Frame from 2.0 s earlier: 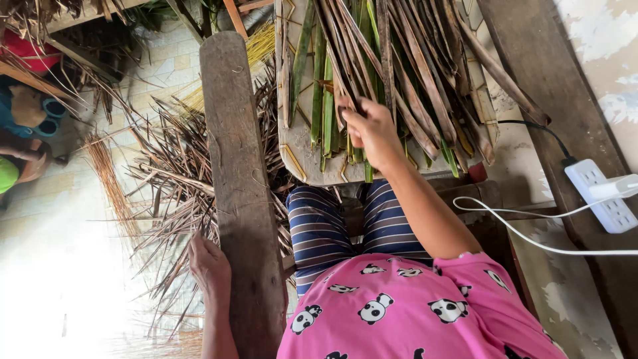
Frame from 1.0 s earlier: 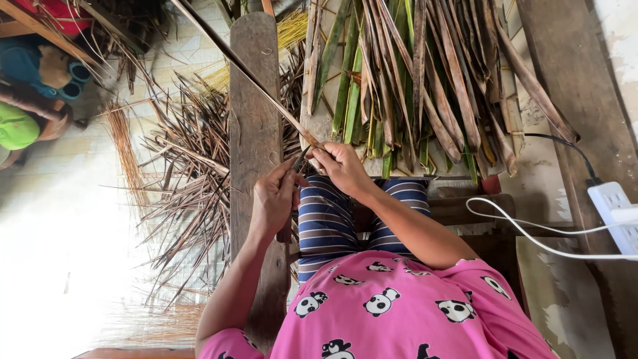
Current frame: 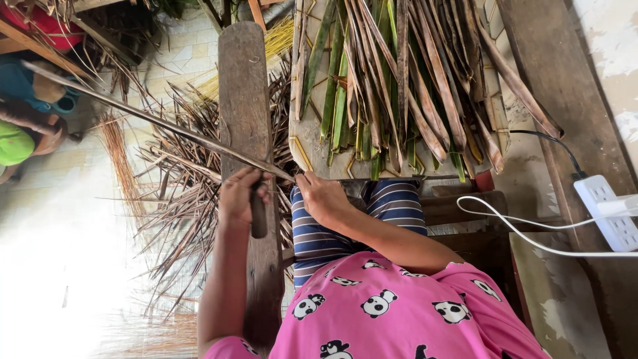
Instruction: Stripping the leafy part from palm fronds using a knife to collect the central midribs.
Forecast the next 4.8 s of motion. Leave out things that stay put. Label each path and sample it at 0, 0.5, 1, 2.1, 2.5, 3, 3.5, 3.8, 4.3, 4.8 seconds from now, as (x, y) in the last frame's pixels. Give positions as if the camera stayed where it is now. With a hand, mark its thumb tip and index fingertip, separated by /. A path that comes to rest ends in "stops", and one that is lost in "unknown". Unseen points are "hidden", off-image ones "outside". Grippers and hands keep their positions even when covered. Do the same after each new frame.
dark-handled knife: (258, 207) (204, 190) (128, 184) (100, 214) (252, 232) (250, 232) (170, 229) (172, 217) (178, 240) (250, 232)
single palm leaflet with thin midrib: (169, 126) (171, 137) (178, 163) (263, 192) (248, 196) (240, 207) (210, 188) (211, 215) (194, 189) (223, 159)
left hand: (258, 173)/(260, 169) (200, 156)/(202, 150) (123, 153)/(122, 149) (85, 175)/(87, 176) (267, 213)/(268, 219) (260, 209)/(262, 222) (171, 202)/(169, 213) (181, 226)/(174, 236) (177, 201)/(178, 209) (252, 198)/(255, 203)
right hand: (305, 189)/(301, 188) (320, 195)/(312, 194) (359, 212)/(352, 205) (367, 228)/(369, 242) (274, 207)/(290, 231) (271, 207)/(278, 227) (246, 187)/(246, 172) (255, 215)/(251, 162) (263, 227)/(254, 228) (257, 225)/(258, 227)

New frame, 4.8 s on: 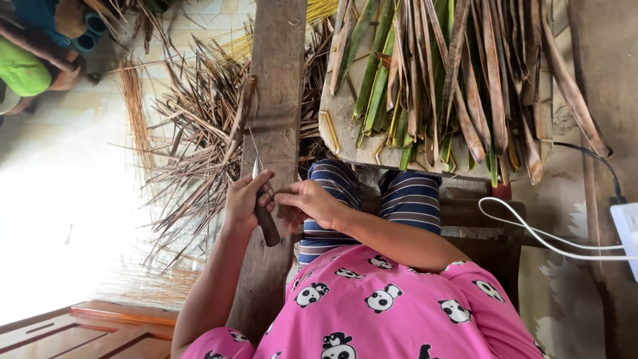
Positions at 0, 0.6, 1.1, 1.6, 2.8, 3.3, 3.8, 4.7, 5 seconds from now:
dark-handled knife: (262, 204) (265, 200) (220, 152) (283, 194) (166, 136) (80, 112) (252, 187) (253, 175) (231, 167)
single palm leaflet with thin midrib: (246, 125) (271, 115) (259, 68) (270, 119) (280, 157) (329, 178) (276, 111) (253, 147) (245, 143)
left hand: (269, 171)/(271, 176) (270, 167)/(280, 157) (227, 111)/(233, 105) (294, 158)/(297, 149) (166, 95)/(169, 91) (64, 75)/(65, 61) (257, 152)/(261, 147) (256, 146)/(255, 141) (231, 135)/(230, 130)
right hand: (272, 198)/(271, 200) (295, 157)/(297, 157) (307, 150)/(308, 148) (305, 160)/(305, 157) (393, 226)/(390, 225) (426, 242)/(425, 244) (325, 177)/(332, 177) (316, 170)/(319, 177) (339, 179)/(340, 182)

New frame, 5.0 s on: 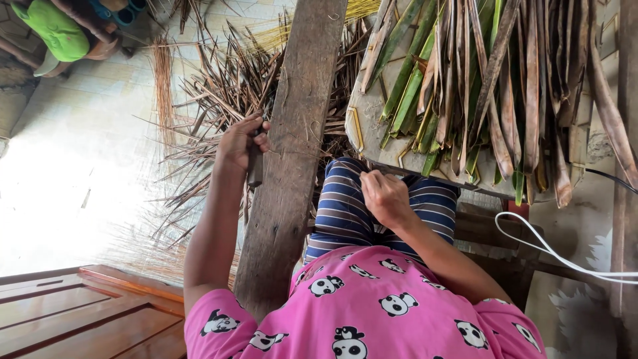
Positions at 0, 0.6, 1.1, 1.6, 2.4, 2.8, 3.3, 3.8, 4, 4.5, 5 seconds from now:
dark-handled knife: (257, 152) (189, 122) (113, 105) (215, 162) (291, 172) (257, 145) (170, 97) (136, 122) (157, 119) (204, 98) (301, 174)
single palm leaflet with thin midrib: (274, 130) (298, 147) (327, 103) (319, 89) (287, 113) (283, 113) (306, 132) (440, 120) (456, 115) (455, 105) (440, 115)
left hand: (261, 120)/(261, 115) (187, 90)/(189, 82) (105, 75)/(103, 66) (244, 126)/(246, 124) (303, 138)/(306, 134) (266, 104)/(270, 99) (167, 50)/(170, 47) (145, 71)/(148, 88) (195, 99)/(180, 115) (209, 115)/(204, 106) (305, 141)/(315, 133)
right hand: (362, 176)/(363, 180) (410, 208)/(413, 210) (444, 228)/(443, 229) (379, 189)/(380, 188) (356, 170)/(356, 172) (390, 184)/(390, 185) (430, 202)/(431, 202) (435, 210)/(432, 207) (421, 196)/(421, 191) (370, 159)/(372, 159) (326, 126)/(330, 125)

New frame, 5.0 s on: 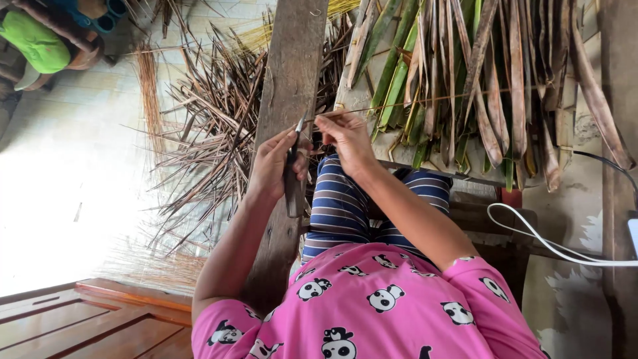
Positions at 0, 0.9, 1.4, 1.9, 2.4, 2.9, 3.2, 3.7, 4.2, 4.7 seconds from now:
dark-handled knife: (294, 170) (250, 155) (255, 153) (216, 137) (263, 151) (207, 130) (243, 152) (247, 136) (256, 127) (266, 116)
single palm leaflet with thin midrib: (429, 101) (411, 119) (405, 131) (412, 141) (396, 131) (411, 135) (409, 133) (410, 132) (422, 134) (411, 111)
left hand: (296, 135)/(306, 128) (238, 121)/(243, 113) (250, 114)/(255, 110) (202, 100)/(207, 100) (270, 107)/(277, 99) (204, 96)/(207, 96) (248, 108)/(258, 102) (245, 96)/(251, 86) (223, 129)/(210, 128) (279, 132)/(279, 120)
right hand: (315, 120)/(320, 119) (309, 118)/(306, 115) (304, 122)/(302, 124) (323, 128)/(321, 127) (303, 106)/(303, 113) (321, 120)/(322, 125) (315, 104)/(312, 108) (320, 117)/(322, 118) (341, 115)/(340, 119) (337, 123)/(334, 123)

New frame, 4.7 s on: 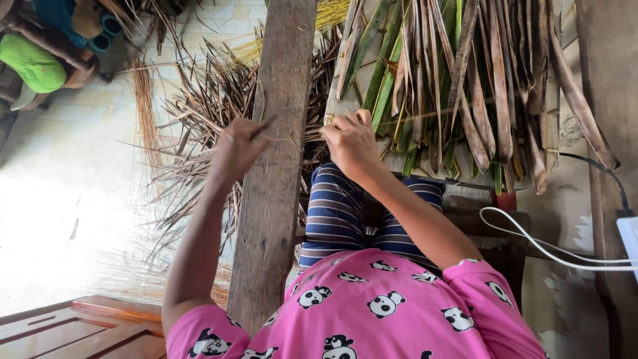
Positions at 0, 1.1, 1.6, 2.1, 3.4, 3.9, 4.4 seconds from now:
dark-handled knife: (257, 130) (187, 327) (206, 263) (222, 163) (233, 158) (225, 149) (237, 150)
bunch of dry brown palm leaflets: (478, 85) (478, 85) (478, 85) (478, 85) (478, 85) (478, 85) (497, 70)
left hand: (270, 145)/(270, 133) (196, 306)/(186, 312) (213, 246)/(207, 253) (225, 148)/(225, 153) (236, 152)/(237, 158) (231, 147)/(230, 148) (242, 145)/(240, 143)
right hand: (327, 135)/(324, 134) (421, 300)/(406, 304) (613, 314)/outside outside outside (368, 88)/(382, 51) (399, 61)/(415, 30)

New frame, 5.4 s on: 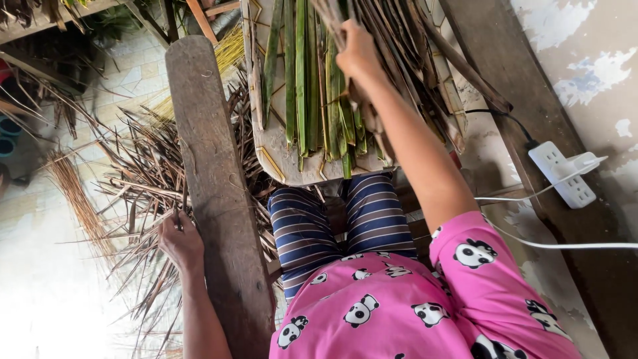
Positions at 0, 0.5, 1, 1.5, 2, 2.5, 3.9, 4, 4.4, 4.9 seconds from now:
bunch of dry brown palm leaflets: (384, 60) (406, 67) (415, 70) (406, 71) (396, 68) (422, 73) (398, 68) (397, 68) (389, 63) (404, 67)
right hand: (342, 56)/(339, 36) (387, 60)/(400, 33) (410, 56)/(416, 32) (415, 49)/(416, 26) (366, 79)/(408, 26) (407, 66)/(428, 23) (385, 41)/(405, 19) (382, 40)/(402, 17) (376, 37)/(393, 12) (403, 10)/(418, 13)

